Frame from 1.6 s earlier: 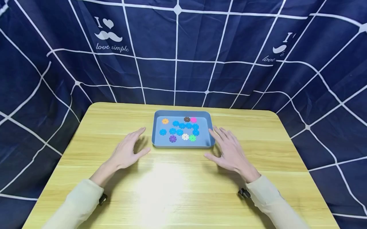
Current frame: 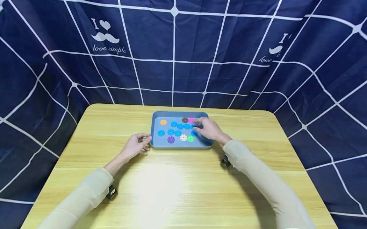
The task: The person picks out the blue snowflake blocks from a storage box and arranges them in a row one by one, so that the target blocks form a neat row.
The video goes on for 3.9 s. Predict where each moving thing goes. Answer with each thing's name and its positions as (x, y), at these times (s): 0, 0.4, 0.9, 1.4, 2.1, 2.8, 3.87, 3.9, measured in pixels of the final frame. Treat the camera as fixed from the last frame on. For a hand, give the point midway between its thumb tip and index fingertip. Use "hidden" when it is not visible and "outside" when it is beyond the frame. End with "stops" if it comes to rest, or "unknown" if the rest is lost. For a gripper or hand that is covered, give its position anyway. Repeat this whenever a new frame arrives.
blue snowflake block: (193, 127) (193, 127) (193, 126) (193, 126) (192, 127) (193, 128) (181, 148) (180, 148)
right hand: (198, 126) (198, 126) (198, 126) (197, 126) (197, 125) (199, 126) (188, 147) (187, 148)

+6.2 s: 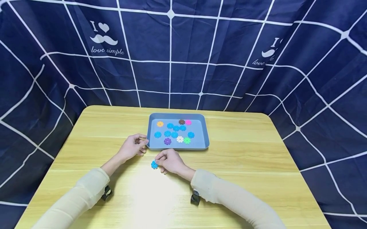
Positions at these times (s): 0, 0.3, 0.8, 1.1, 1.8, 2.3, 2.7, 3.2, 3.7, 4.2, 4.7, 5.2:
right hand: (159, 163) (162, 163) (172, 161) (181, 152) (193, 134) (195, 132) (195, 132) (195, 134) (195, 136) (195, 134) (194, 130) (194, 131)

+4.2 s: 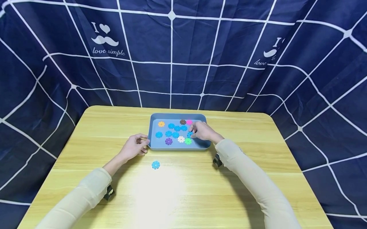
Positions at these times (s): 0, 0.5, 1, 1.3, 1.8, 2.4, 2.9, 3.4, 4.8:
blue snowflake block: (190, 134) (188, 131) (187, 131) (188, 133) (188, 137) (183, 147) (174, 159) (169, 165) (165, 165)
right hand: (196, 135) (195, 130) (195, 131) (196, 132) (196, 137) (190, 148) (182, 160) (175, 165) (173, 164)

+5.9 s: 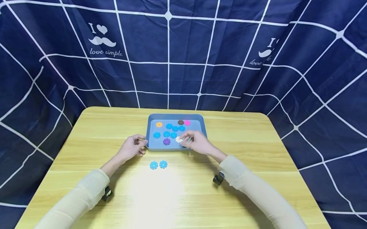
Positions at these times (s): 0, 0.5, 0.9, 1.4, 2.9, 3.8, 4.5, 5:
blue snowflake block: (182, 128) (182, 128) (182, 128) (182, 128) (182, 128) (184, 130) (187, 133) (186, 139)
right hand: (186, 142) (187, 132) (188, 129) (188, 128) (188, 128) (190, 128) (194, 132) (193, 139)

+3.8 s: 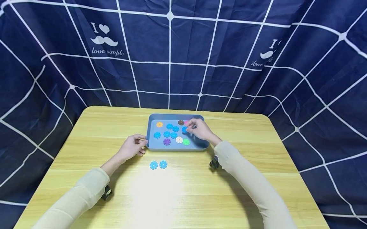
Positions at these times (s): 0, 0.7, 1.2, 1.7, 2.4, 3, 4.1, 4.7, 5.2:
blue snowflake block: (185, 130) (188, 134) (186, 140) (181, 149) (177, 160) (175, 164) stops
right hand: (191, 129) (195, 133) (193, 140) (188, 149) (184, 161) (181, 164) (180, 164) (180, 164) (180, 152)

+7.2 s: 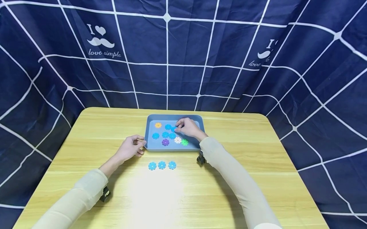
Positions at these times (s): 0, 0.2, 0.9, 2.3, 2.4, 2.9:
blue snowflake block: (174, 129) (173, 129) (174, 129) (179, 131) (180, 132) (181, 134)
right hand: (180, 129) (179, 129) (179, 130) (186, 130) (186, 131) (188, 134)

